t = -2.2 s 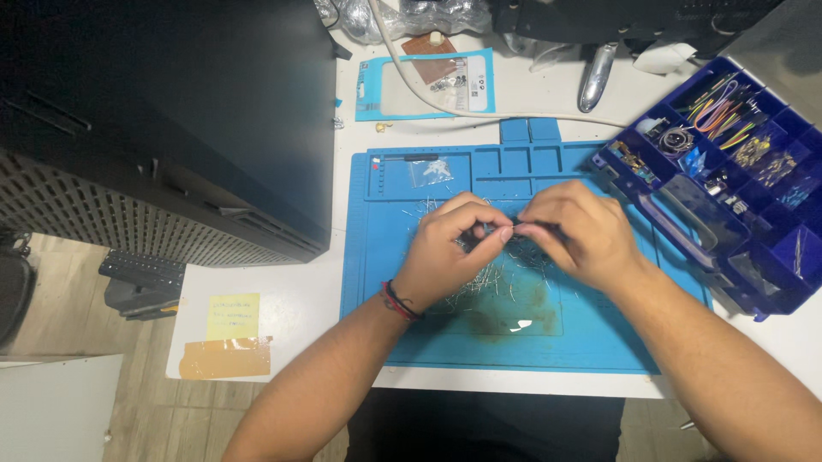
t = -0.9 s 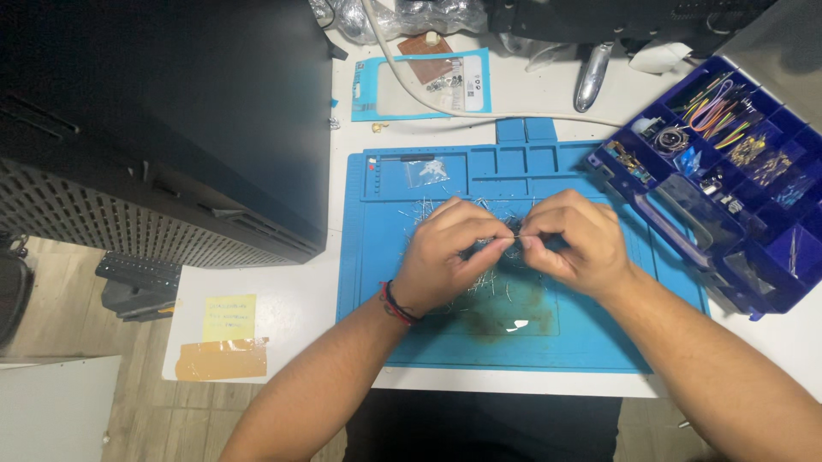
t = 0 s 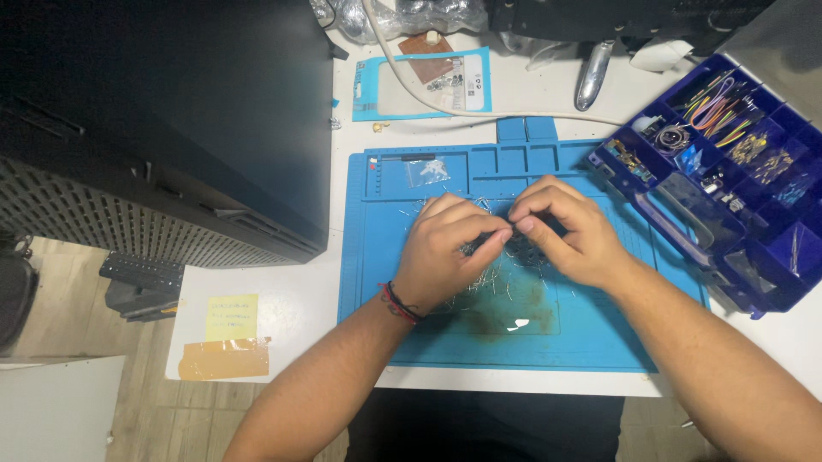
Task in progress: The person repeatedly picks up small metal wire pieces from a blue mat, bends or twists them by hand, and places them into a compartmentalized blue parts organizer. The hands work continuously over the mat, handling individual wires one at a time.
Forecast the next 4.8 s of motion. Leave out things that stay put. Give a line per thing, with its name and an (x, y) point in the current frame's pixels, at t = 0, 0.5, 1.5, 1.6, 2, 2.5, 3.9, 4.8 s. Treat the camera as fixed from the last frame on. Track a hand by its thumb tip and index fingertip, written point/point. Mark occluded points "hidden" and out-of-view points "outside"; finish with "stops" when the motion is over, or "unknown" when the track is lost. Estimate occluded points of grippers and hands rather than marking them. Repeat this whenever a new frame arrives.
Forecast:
right hand: (519, 215)/(515, 220) (534, 201)/(531, 204) (751, 129)/(755, 115) (635, 175)/(630, 156) (516, 254)/(521, 231) (516, 247)/(521, 235) (513, 223)/(512, 214) (517, 219)/(518, 217)

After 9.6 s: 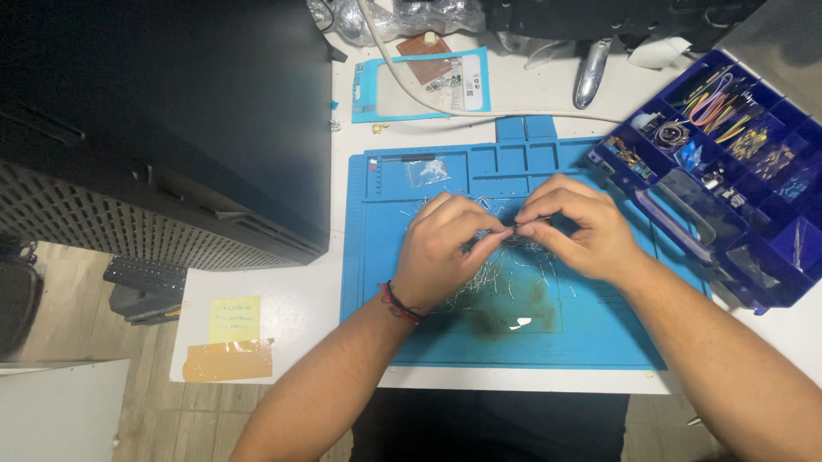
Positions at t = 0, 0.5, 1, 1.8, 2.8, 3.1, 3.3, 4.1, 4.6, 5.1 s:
right hand: (518, 224)/(518, 222) (517, 219)/(514, 220) (516, 222)/(514, 223) (521, 215)/(514, 220) (815, 138)/outside (699, 144)/(710, 118) (545, 232)/(548, 212) (517, 241)/(526, 237) (510, 240)/(515, 225) (516, 222)/(519, 220)

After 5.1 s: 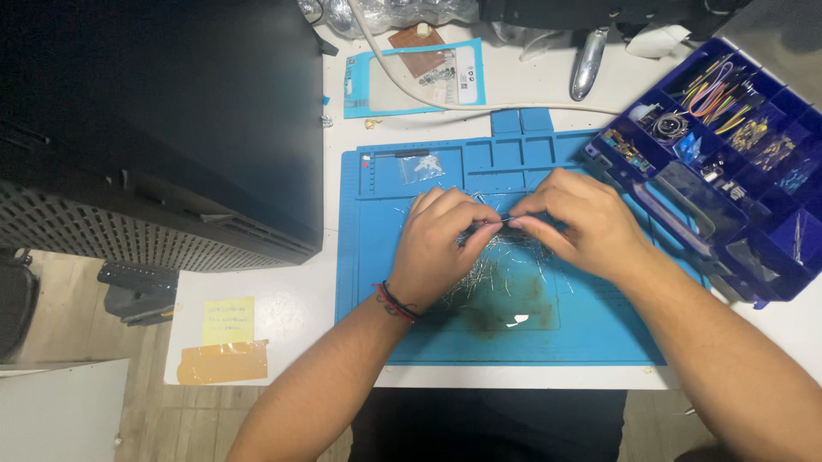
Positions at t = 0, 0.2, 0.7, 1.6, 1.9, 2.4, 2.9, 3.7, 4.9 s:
thin silver wire piece: (505, 219) (507, 221) (535, 205) hidden hidden hidden hidden hidden hidden
left hand: (492, 225)/(497, 221) (495, 225)/(499, 224) (496, 220)/(493, 211) (500, 223)/(498, 210) (473, 206)/(478, 194) (456, 213)/(461, 204) (458, 216)/(460, 208) (458, 217)/(468, 216) (498, 212)/(494, 217)
right hand: (512, 217)/(516, 214) (513, 216)/(514, 215) (544, 198)/(548, 196) outside (612, 160)/(617, 144) (483, 231)/(479, 213) (493, 222)/(490, 211) (485, 218)/(494, 213) outside

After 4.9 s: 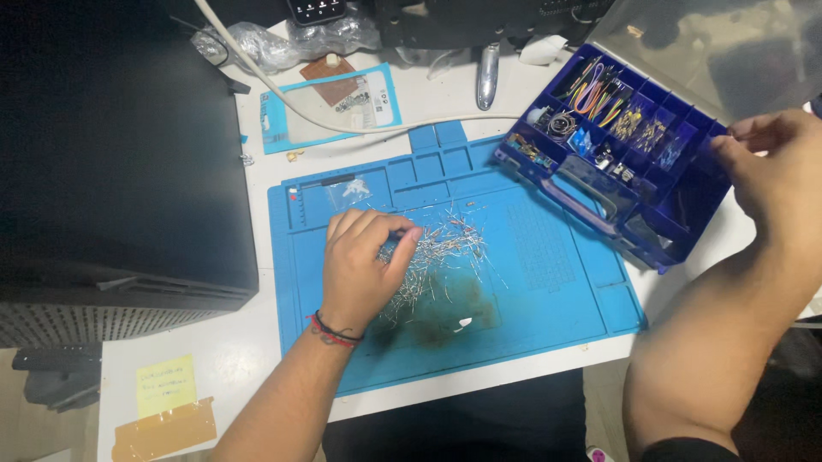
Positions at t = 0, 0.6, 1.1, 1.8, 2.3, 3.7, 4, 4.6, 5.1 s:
pile of silver wire clippings: (429, 254) (429, 254) (381, 270) (399, 281) stops
left hand: (416, 228)/(413, 233) (390, 222)/(386, 214) (303, 208)/(303, 192) (368, 226)/(361, 204) (381, 215)/(380, 213) (426, 245)/(424, 241) (425, 245)/(425, 243) (420, 244)/(419, 237) (420, 245)/(419, 245)
right hand: (714, 138)/(731, 132) (492, 199)/(496, 183) (406, 311)/(388, 273) (438, 224)/(442, 210) (434, 228)/(436, 217) (432, 237)/(435, 240) (431, 229)/(436, 232) (433, 240)/(438, 243) (433, 243)/(438, 243)

